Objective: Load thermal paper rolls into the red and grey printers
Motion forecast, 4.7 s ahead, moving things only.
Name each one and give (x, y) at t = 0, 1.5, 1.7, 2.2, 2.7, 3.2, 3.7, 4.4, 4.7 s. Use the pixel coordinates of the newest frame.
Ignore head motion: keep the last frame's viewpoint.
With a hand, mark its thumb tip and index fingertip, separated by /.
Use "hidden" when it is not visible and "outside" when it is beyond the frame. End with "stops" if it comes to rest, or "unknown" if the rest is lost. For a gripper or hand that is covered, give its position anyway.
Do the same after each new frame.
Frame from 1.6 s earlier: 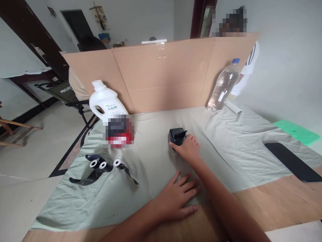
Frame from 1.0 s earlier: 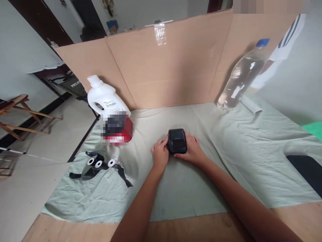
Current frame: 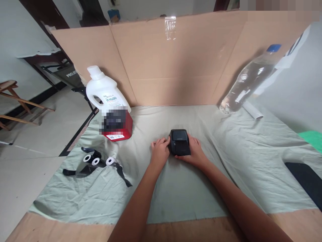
black paper roll with white core: hidden (180, 135) (181, 133) (165, 126) (116, 146) stops
black paper roll with white core: (111, 161) (111, 161) (111, 161) (111, 161) (111, 161) (111, 162) (162, 130) (180, 135) (180, 135)
left hand: (165, 146)/(171, 138) (173, 141)/(171, 136) (169, 139)/(171, 137) (163, 138)/(170, 141) (164, 137)/(170, 139) (162, 137)/(170, 140) (166, 138)/(169, 142) (171, 142)/(172, 137) (171, 146)/(175, 138)
right hand: (175, 157)/(183, 133) (183, 133)/(181, 132) (183, 138)/(180, 134) (162, 127)/(165, 122) (114, 147)/(114, 144) (110, 166)/(109, 165) (162, 131)/(165, 127) (182, 134)/(179, 131) (182, 134)/(181, 131)

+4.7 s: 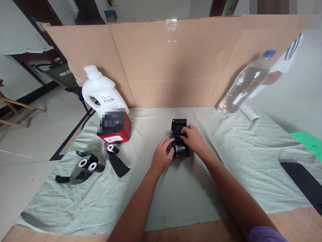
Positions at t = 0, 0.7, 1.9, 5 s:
dark grey portable printer: (181, 144) (181, 143) (182, 144) (244, 125)
left hand: (172, 148)/(175, 140) (175, 153)/(181, 145) (179, 155)/(184, 154) (174, 148)/(176, 142)
right hand: (182, 136)/(181, 133) (183, 136)/(187, 130) (184, 139)/(183, 132) (238, 129)/(251, 128)

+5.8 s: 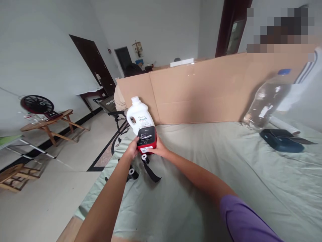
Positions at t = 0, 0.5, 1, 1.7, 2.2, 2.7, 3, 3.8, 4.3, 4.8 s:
red printer with black lid: (147, 139) (200, 146) (202, 156) (209, 163) (209, 165) (209, 166) (209, 166) (210, 170) stops
thin black paper roll: hidden hidden hidden hidden hidden hidden hidden (207, 158) (205, 156) (199, 150)
left hand: (140, 138)/(143, 136) (189, 151)/(183, 138) (192, 160)/(187, 147) (198, 167)/(194, 153) (202, 172)/(197, 163) (201, 171)/(196, 166) (200, 173)/(198, 165) (199, 177)/(200, 165) stops
right hand: (146, 152)/(152, 132) (203, 165)/(210, 137) (205, 173)/(215, 147) (212, 180)/(221, 158) (212, 182)/(220, 161) (213, 182)/(220, 161) (215, 181)/(220, 157) (201, 156)/(205, 156) (202, 158)/(198, 155) (201, 158)/(196, 150)

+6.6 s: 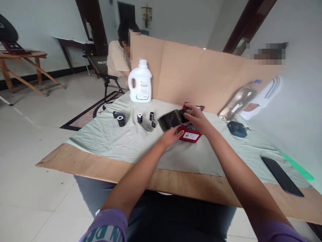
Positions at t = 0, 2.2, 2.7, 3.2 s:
left hand: (183, 131)/(184, 123) (187, 131)/(188, 118) (187, 133)/(191, 120) (188, 133)/(187, 118)
right hand: (183, 115)/(182, 106) (201, 122)/(197, 118) unknown

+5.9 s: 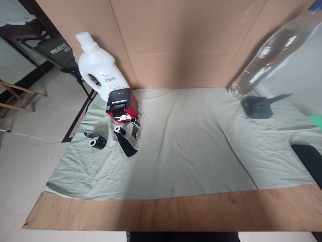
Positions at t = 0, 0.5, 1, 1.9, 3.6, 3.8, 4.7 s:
dark grey portable printer: (257, 108) (257, 108) (257, 108) hidden (197, 129) stops

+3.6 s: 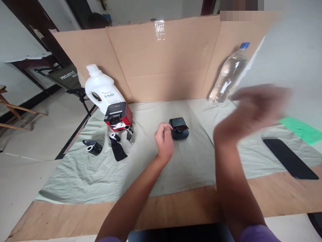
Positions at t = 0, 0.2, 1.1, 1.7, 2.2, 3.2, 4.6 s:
left hand: (166, 129)/(170, 134) (169, 131)/(170, 127) (165, 137)/(171, 130) (165, 137)/(171, 130) unknown
right hand: (237, 98)/(232, 98) (195, 106)/(193, 107) (184, 116)/(181, 116) (184, 116)/(183, 115) (184, 117)/(183, 115) (183, 122)/(182, 115) (182, 127)/(181, 124)

